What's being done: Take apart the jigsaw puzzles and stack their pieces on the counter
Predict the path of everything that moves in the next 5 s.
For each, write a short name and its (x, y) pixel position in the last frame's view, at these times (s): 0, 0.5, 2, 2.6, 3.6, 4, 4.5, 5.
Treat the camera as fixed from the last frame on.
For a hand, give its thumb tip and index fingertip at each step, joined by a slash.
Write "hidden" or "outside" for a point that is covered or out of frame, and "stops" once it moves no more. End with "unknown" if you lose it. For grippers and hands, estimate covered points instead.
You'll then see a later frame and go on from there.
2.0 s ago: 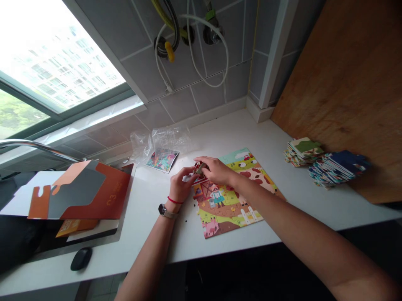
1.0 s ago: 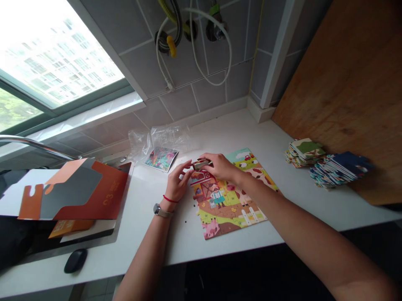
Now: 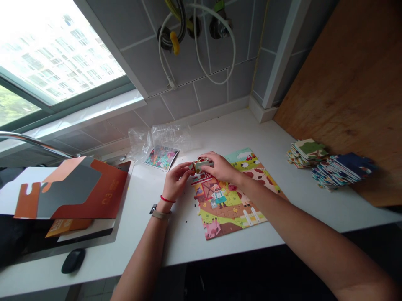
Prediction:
stack of farm puzzle pieces: (203, 164) (201, 166) (204, 183) (200, 176) (210, 196) (213, 203) (217, 217) (198, 176)
left hand: (192, 171)/(192, 164) (194, 171)/(192, 161) (197, 183)/(194, 182) (190, 171)/(189, 169) (204, 202)/(200, 191) (204, 201)/(197, 198) (200, 198)/(199, 199) (191, 175)/(195, 171)
right hand: (202, 167)/(198, 158) (201, 168)/(196, 160) (207, 187)/(200, 180) (199, 180)/(194, 174) (216, 199)/(206, 195) (219, 206)/(210, 203) (222, 221)/(215, 219) (199, 181)/(197, 174)

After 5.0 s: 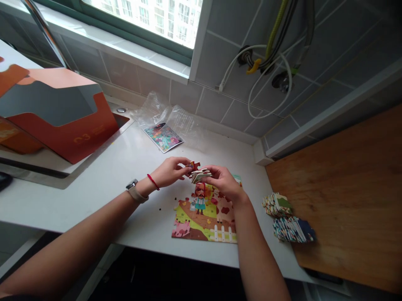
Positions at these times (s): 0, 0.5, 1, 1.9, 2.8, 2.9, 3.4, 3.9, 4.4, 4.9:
stack of farm puzzle pieces: (200, 176) (197, 171) (196, 175) (196, 167) (197, 167) (198, 167) (199, 170) (197, 171) stops
left hand: (194, 171)/(196, 169) (189, 178)/(198, 173) (192, 185)/(195, 179) (197, 172)/(203, 164) (196, 165)/(201, 164) (196, 169)/(200, 163) (197, 171)/(201, 166) (195, 166)/(199, 171) (203, 178)/(202, 174) (193, 174)/(195, 167)
right hand: (201, 180)/(198, 172) (198, 174)/(197, 162) (198, 179)/(194, 167) (197, 171)/(195, 158) (193, 173)/(200, 153) (193, 173)/(199, 153) (189, 176)/(197, 154) (191, 175)/(194, 157) (191, 177)/(196, 154) (198, 172)/(196, 159)

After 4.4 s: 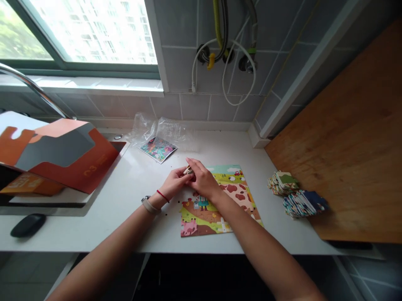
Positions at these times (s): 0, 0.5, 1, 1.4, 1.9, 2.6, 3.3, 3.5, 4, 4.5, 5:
stack of farm puzzle pieces: (189, 171) (189, 170) (185, 172) (184, 173) (185, 172) (186, 173) (192, 171) (198, 193) (198, 210) (198, 208) (203, 216)
left hand: (196, 177)/(196, 173) (188, 175)/(190, 169) (185, 166)/(187, 166) (183, 166)/(187, 167) (183, 167)/(186, 169) (184, 167)/(183, 168) (188, 218)/(187, 203) (188, 218)/(186, 204) (187, 217)/(184, 208) (187, 212)/(191, 207) (187, 232)/(188, 216)
right hand: (188, 179)/(185, 156) (192, 172)/(187, 161) (188, 182)/(183, 163) (188, 179)/(184, 164) (186, 178)/(186, 162) (186, 179)/(186, 171) (191, 180)/(189, 171) (198, 199)/(195, 189) (199, 222)/(197, 204) (195, 218)/(194, 205) (202, 228)/(199, 211)

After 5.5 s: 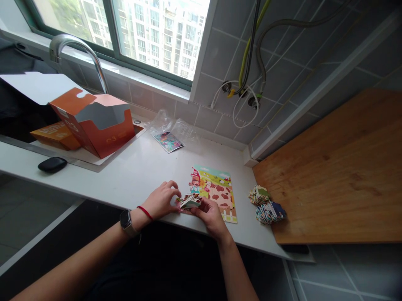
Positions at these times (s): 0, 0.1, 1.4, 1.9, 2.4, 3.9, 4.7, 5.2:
stack of farm puzzle pieces: (191, 201) (191, 202) (217, 166) (216, 167) (215, 169) (214, 173) (206, 176) (215, 171)
left hand: (179, 208)/(180, 199) (179, 208)/(180, 200) (211, 170)/(223, 148) unknown
right hand: (192, 209)/(190, 199) (191, 209)/(189, 199) (214, 170)/(214, 166) (216, 170)/(217, 166) (214, 171)/(215, 167) (213, 176)/(213, 171) (208, 180)/(207, 173) (214, 172)/(213, 167)

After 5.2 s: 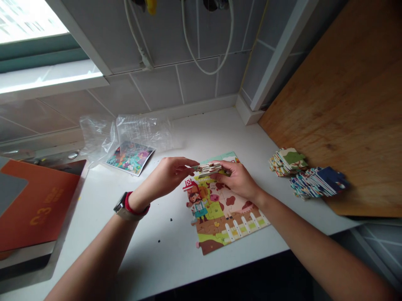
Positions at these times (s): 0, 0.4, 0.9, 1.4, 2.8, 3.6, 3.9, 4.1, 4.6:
stack of farm puzzle pieces: (211, 170) (210, 170) (205, 189) (206, 175) (213, 215) (217, 236) (210, 245) (213, 238) (209, 173)
red barn roof puzzle piece: (189, 183) (188, 182) (188, 182) (192, 175) hidden hidden hidden hidden hidden
farmer face puzzle piece: (195, 196) (195, 196) (195, 196) (195, 196) (199, 198) (200, 198) (198, 198) (193, 187) (195, 171)
left hand: (196, 170)/(201, 168) (193, 190)/(191, 180) (188, 185)/(191, 179) (190, 171)/(194, 176) (196, 202)/(195, 192) (196, 202)/(195, 203) (196, 203)/(198, 204) (198, 193)/(197, 194) (192, 177)/(202, 173)
right hand: (209, 175)/(205, 163) (211, 178)/(206, 166) (214, 196)/(204, 187) (209, 182)/(204, 174) (230, 221)/(213, 205) (235, 244)/(213, 223) (230, 254)/(208, 232) (231, 248)/(209, 226) (211, 179)/(211, 166)

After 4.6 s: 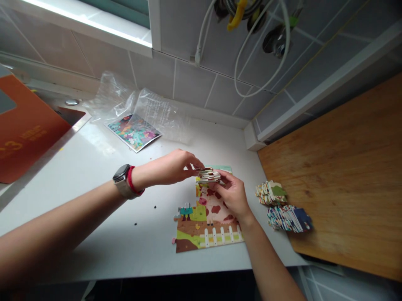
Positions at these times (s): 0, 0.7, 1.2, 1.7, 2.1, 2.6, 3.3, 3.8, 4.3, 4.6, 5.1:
stack of farm puzzle pieces: (209, 176) (207, 177) (208, 173) (210, 177) (210, 176) (213, 183) (215, 254) (218, 253) (205, 190) (209, 178) (209, 177)
blue overalls puzzle piece: (185, 212) (185, 212) (185, 212) (185, 212) (185, 212) (190, 211) (193, 213) (192, 215) (193, 181) (197, 172) hidden
left hand: (196, 173)/(205, 174) (196, 176)/(202, 176) (206, 177)/(211, 167) (207, 181)/(214, 172) (207, 182)/(211, 165) (182, 221)/(182, 208) (182, 208)/(185, 208) (184, 212)/(183, 215) (189, 183)/(190, 190) (197, 176)/(206, 182) (190, 181)/(213, 167)
right hand: (210, 182)/(212, 171) (208, 183)/(210, 167) (210, 180)/(215, 168) (209, 183)/(211, 167) (209, 182)/(211, 170) (217, 192)/(212, 180) (235, 266)/(212, 247) (239, 263)/(214, 246) (207, 201)/(203, 188) (209, 187)/(208, 172) (209, 185)/(209, 169)

